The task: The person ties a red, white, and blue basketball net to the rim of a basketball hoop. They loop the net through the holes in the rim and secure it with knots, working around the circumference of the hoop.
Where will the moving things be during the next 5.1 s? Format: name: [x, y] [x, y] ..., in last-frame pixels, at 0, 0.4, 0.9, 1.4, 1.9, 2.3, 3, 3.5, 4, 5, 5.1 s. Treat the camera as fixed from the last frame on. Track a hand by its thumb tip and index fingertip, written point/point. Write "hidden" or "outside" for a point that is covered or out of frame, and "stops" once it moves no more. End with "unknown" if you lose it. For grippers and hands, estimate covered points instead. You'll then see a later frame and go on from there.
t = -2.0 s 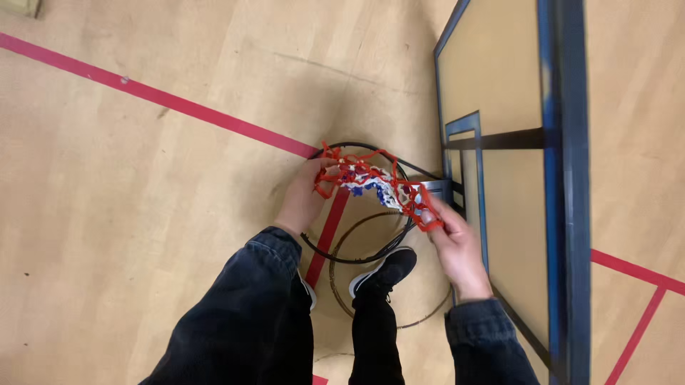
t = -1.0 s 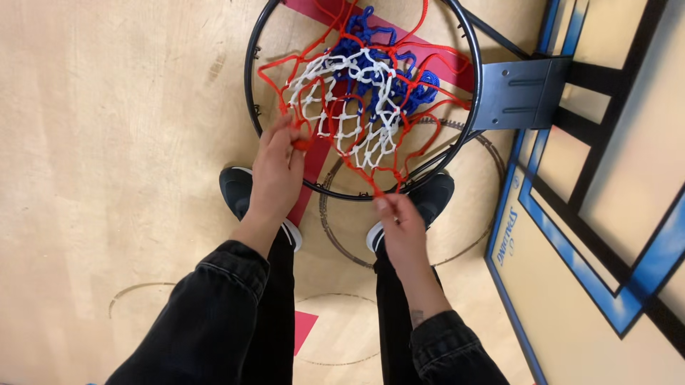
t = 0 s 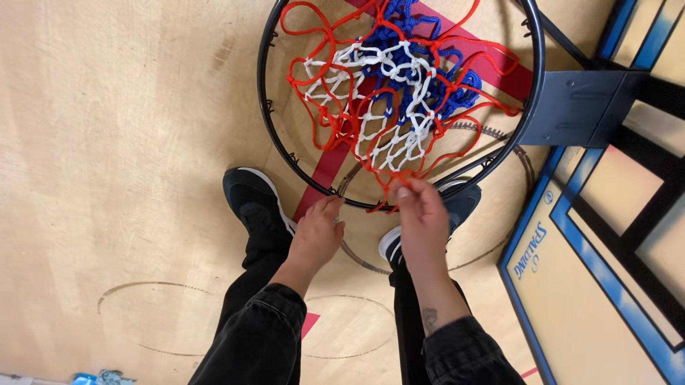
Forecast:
red, white and blue basketball net: [387, 94] [388, 93] [390, 95] [393, 94] [389, 94] [390, 95] [394, 99] [402, 102] [415, 102] stops
black basketball hoop with backboard: [576, 109] [576, 109] [576, 109] [576, 109] [576, 110] [588, 111] [628, 114] [660, 119] outside outside outside
left hand: [340, 224]/[340, 198] [344, 200]/[349, 174] [327, 192]/[335, 182] [312, 206]/[325, 186] [329, 214]/[342, 201] [329, 221]/[345, 204] [340, 238]/[345, 230] [360, 252]/[353, 241] [382, 279]/[376, 263] [380, 285]/[379, 271] [375, 278]/[375, 267]
right hand: [398, 193]/[395, 184] [350, 219]/[344, 205] [373, 217]/[368, 204] [358, 229]/[361, 201] [360, 217]/[359, 200] [359, 222]/[361, 211] [376, 246]/[380, 237] [394, 260]/[394, 251] [409, 280]/[410, 270] [441, 295]/[437, 286] [424, 292]/[416, 268]

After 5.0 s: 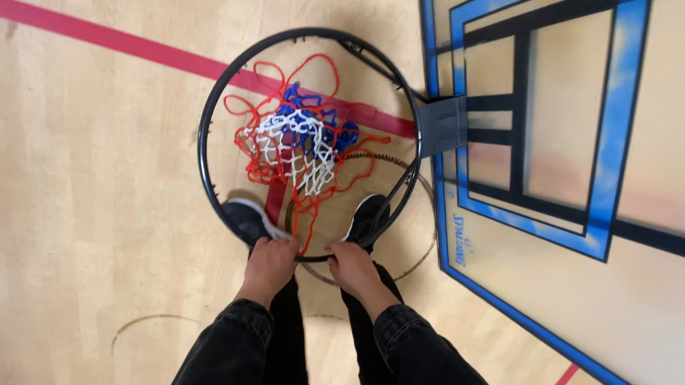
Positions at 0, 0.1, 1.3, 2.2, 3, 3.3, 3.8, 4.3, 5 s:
red, white and blue basketball net: [298, 141] [298, 140] [288, 140] [306, 130] [277, 89] [241, 100] [215, 131] [233, 135] [269, 128]
black basketball hoop with backboard: [441, 126] [444, 124] [436, 123] [444, 123] [438, 122] [432, 123] [434, 122] [425, 115] [425, 115]
left hand: [297, 265]/[294, 254] [295, 262]/[293, 253] [296, 258]/[295, 260] [302, 252]/[295, 244] [300, 252]/[303, 250] [300, 252]/[304, 250] [299, 253]/[303, 249] [320, 186]/[285, 142] [253, 158]/[251, 158]
right hand: [331, 261]/[332, 257] [315, 257]/[312, 244] [305, 254]/[308, 251] [349, 222]/[351, 219] [400, 111]/[386, 100] [400, 116]/[406, 30] [320, 212]/[296, 199] [310, 226]/[287, 215] [386, 176]/[361, 165]

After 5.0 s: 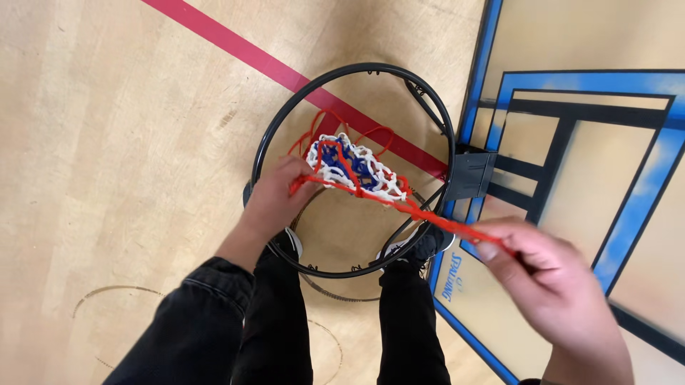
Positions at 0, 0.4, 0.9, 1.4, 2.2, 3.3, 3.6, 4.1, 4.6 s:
red, white and blue basketball net: [353, 169] [381, 144] [380, 143] [352, 170] [346, 173] [338, 178] stops
black basketball hoop with backboard: [471, 174] [471, 174] [471, 174] [471, 174] [462, 179] [455, 182] stops
left hand: [315, 181]/[312, 180] [353, 168]/[338, 152] [339, 190]/[328, 184] [319, 250]/[317, 242] [308, 280]/[313, 271] [318, 284]/[321, 276] [317, 281]/[320, 279] [314, 282]/[321, 278] [322, 281]/[322, 276]
right hand: [475, 258]/[453, 240] [656, 257]/[626, 229] [408, 261]/[395, 256] [339, 267]/[334, 260] [326, 269]/[318, 265] [328, 281]/[320, 269] [328, 282]/[323, 271] [327, 281]/[322, 271] [331, 278]/[329, 270]

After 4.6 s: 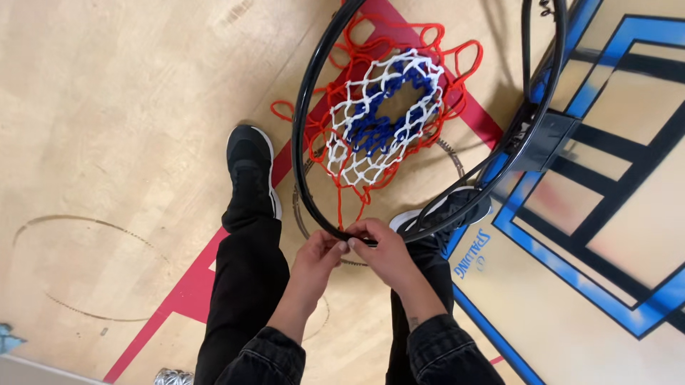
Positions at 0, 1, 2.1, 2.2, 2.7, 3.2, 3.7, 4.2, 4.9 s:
red, white and blue basketball net: [380, 112] [364, 110] [378, 105] [380, 104] stops
black basketball hoop with backboard: [543, 140] [512, 135] [535, 130] [535, 129] stops
left hand: [342, 245]/[341, 239] [339, 240]/[344, 237] [346, 245]/[351, 242] [346, 245]/[352, 242] [344, 243]/[352, 246] [349, 245]/[356, 246] [349, 246]/[348, 261] [345, 239]/[331, 251] [341, 239]/[337, 240]
right hand: [353, 243]/[351, 232] [338, 219]/[339, 224] [335, 222]/[334, 227] [336, 222]/[335, 228] [333, 222]/[335, 231] [336, 216]/[334, 223] [336, 222]/[333, 229] [337, 217]/[336, 224] [336, 214]/[336, 218]

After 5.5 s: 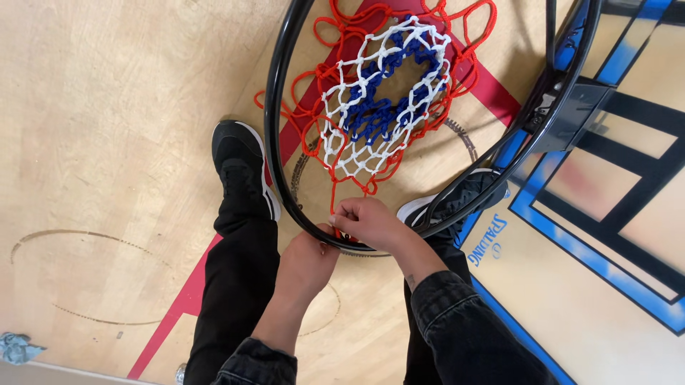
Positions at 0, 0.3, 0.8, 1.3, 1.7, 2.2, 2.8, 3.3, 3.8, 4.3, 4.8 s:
black basketball hoop with backboard: [573, 114] [571, 114] [572, 114] [571, 111] [575, 110] [573, 110] [580, 109] [584, 107] stops
left hand: [338, 243]/[336, 244] [335, 244]/[332, 243] [338, 243]/[331, 252] [344, 253]/[334, 266] [345, 257]/[336, 275] [339, 245]/[338, 253] [343, 244]/[344, 235] [339, 244]/[341, 240] [336, 254]/[345, 263] [335, 253]/[339, 252] [337, 257]/[341, 249]
right hand: [333, 222]/[335, 227] [334, 219]/[334, 223] [335, 227]/[333, 229] [334, 229]/[337, 234] [334, 227]/[341, 232] [337, 225]/[346, 233] [343, 224]/[351, 229] [334, 230]/[342, 236] [337, 227]/[347, 233] [337, 227]/[351, 233] [362, 241]/[359, 239]

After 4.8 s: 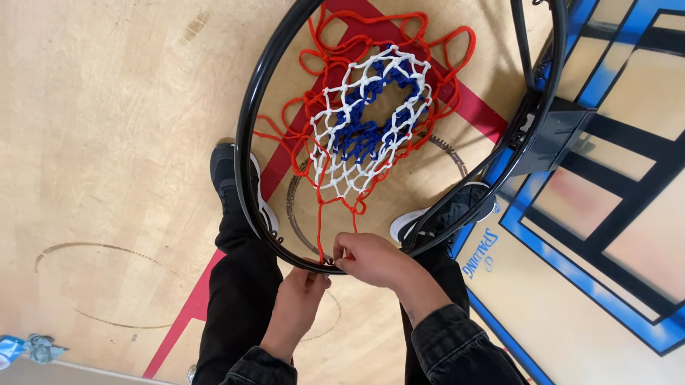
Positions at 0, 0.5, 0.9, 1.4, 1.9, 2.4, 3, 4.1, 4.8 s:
black basketball hoop with backboard: [553, 137] [554, 138] [552, 138] [547, 141] [544, 144] [538, 147] [532, 153] [545, 154] [551, 152]
left hand: [321, 276]/[326, 268] [318, 271]/[327, 269] [316, 265]/[321, 254] [317, 272]/[325, 256] [317, 270]/[329, 254] [316, 276]/[329, 247] [316, 270]/[324, 252] [316, 242]/[324, 247] [307, 245]/[315, 254]
right hand: [342, 262]/[340, 259] [344, 256]/[337, 259] [324, 242]/[330, 256] [323, 242]/[329, 246] [329, 238]/[332, 242] [336, 238]/[337, 241] [345, 238]/[344, 243] [338, 239]/[339, 242] [331, 255]/[333, 254]

